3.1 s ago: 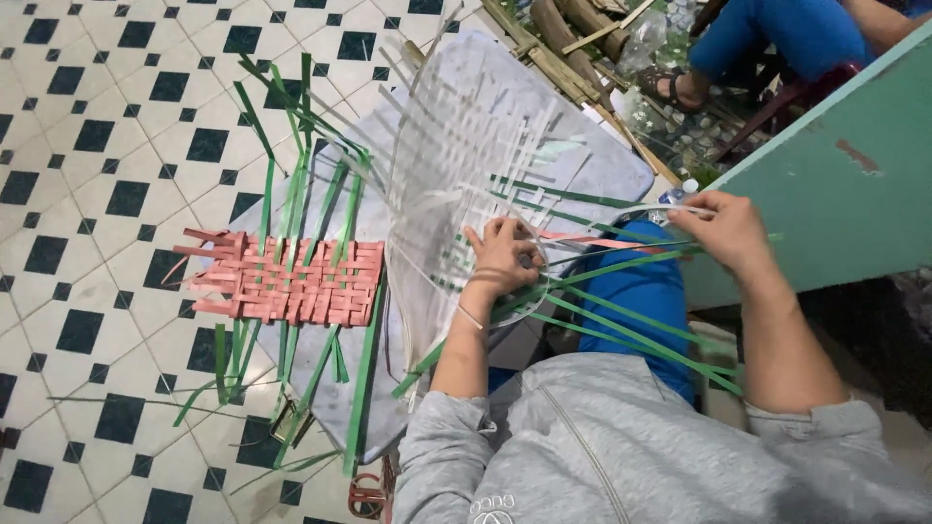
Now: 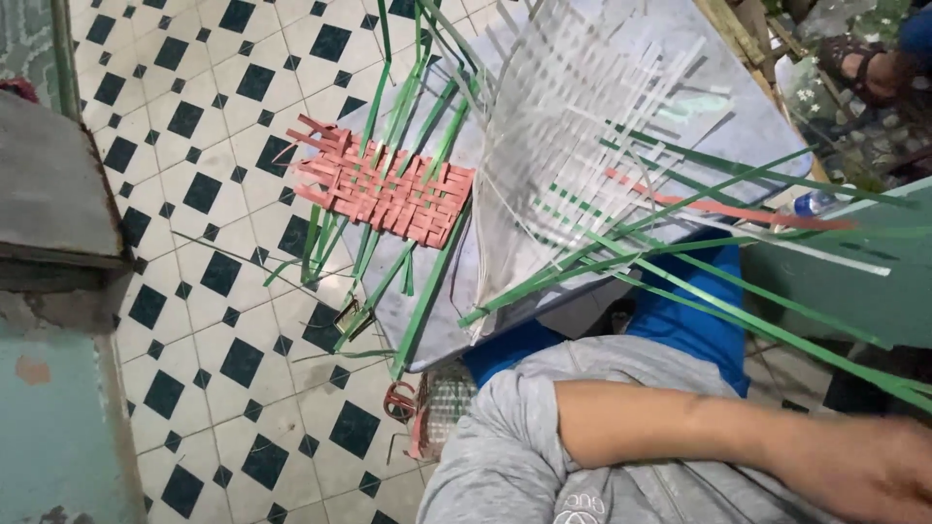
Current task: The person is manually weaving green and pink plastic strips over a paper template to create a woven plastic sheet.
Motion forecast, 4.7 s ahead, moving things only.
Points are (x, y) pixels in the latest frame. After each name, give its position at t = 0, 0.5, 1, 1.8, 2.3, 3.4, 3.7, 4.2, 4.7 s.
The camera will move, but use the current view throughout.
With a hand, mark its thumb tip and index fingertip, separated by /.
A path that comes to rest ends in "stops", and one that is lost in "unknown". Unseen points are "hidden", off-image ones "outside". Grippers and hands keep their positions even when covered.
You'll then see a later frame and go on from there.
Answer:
long green plastic strip: (638, 227) (638, 227) (638, 227) (623, 233) (629, 230) (614, 230) (625, 229) stops
left hand: (921, 506)/outside outside (915, 486)/(905, 492) (583, 285)/(587, 261) (584, 284)/(587, 264) (580, 302)/(584, 258) (583, 304)/(584, 260) (577, 298)/(579, 251) (577, 300)/(577, 255)

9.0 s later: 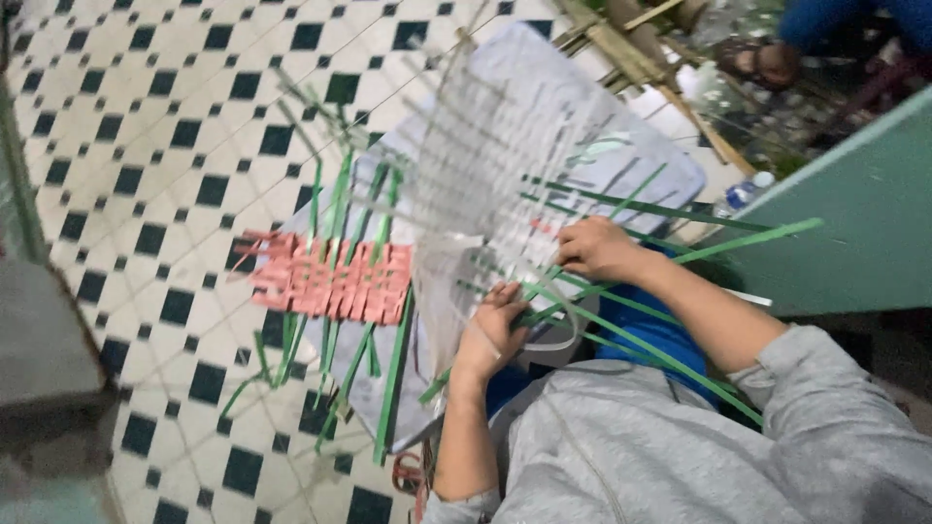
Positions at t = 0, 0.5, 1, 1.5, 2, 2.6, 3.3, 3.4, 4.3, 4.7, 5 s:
long green plastic strip: (546, 279) (545, 279) (548, 276) (554, 273) (562, 262) (547, 268) (540, 273) (541, 273) stops
right hand: (562, 269)/(564, 264) (560, 270)/(563, 264) (562, 269)/(563, 263) (556, 264)/(563, 261) (579, 282)/(575, 267) (562, 261)/(564, 253) (546, 261)/(569, 273) stops

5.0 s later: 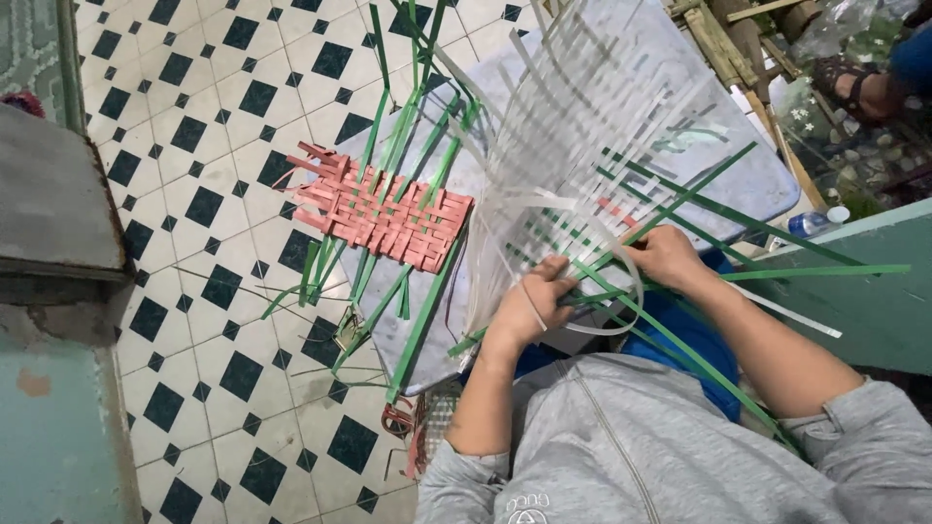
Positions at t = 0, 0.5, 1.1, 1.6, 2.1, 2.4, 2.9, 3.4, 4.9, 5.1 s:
left hand: (569, 313)/(574, 280) (570, 311)/(573, 282) (569, 311)/(574, 293) (567, 313)/(572, 294) (568, 293)/(568, 290) (575, 280)/(582, 284) (582, 286)/(577, 294) stops

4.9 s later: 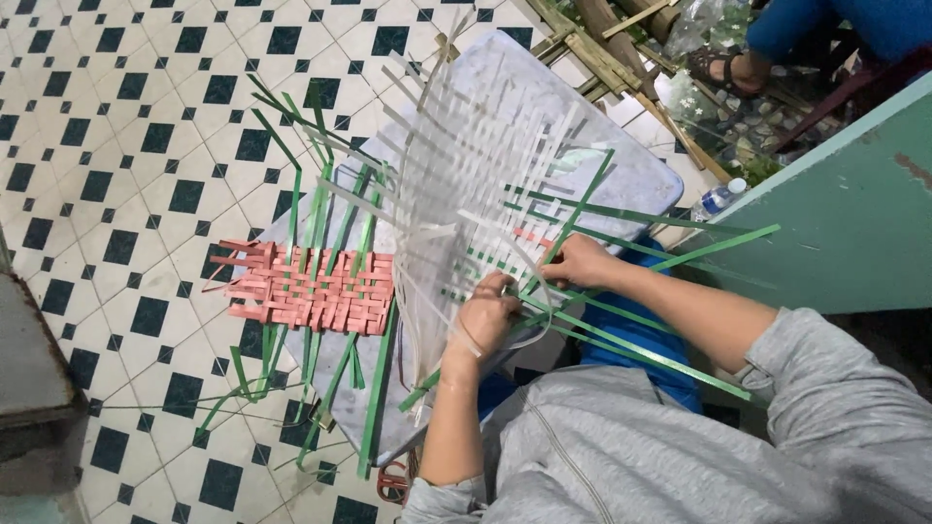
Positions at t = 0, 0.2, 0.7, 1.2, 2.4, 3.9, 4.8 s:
left hand: (519, 310)/(521, 314) (519, 310)/(521, 312) (516, 313)/(520, 312) (503, 322)/(503, 292) (507, 316)/(515, 295) (505, 322)/(511, 286) (508, 318)/(513, 305)

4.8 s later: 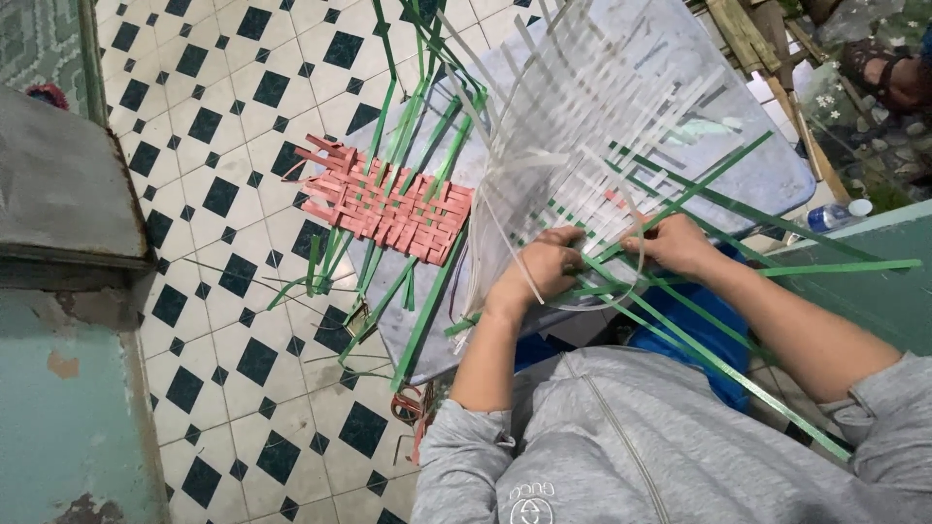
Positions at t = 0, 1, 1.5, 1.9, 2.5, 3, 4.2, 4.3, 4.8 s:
long green plastic strip: (615, 250) (616, 250) (615, 249) (616, 249) (616, 245) (613, 247) (595, 263) (595, 261) (611, 264)
left hand: (572, 281)/(581, 268) (569, 269)/(575, 265) (566, 267)/(573, 268) (567, 265)/(574, 269) (571, 268)/(590, 257) (579, 273)/(596, 252) (628, 249)/(622, 247) (631, 252)/(623, 250) (628, 260)/(623, 248)
right hand: (624, 242)/(634, 250) (626, 241)/(632, 247) (624, 243)/(632, 250) (623, 242)/(630, 249) (630, 238)/(626, 242) (629, 236)/(629, 239) (741, 193)/(789, 164) (725, 202)/(736, 183) (653, 258)/(661, 245)

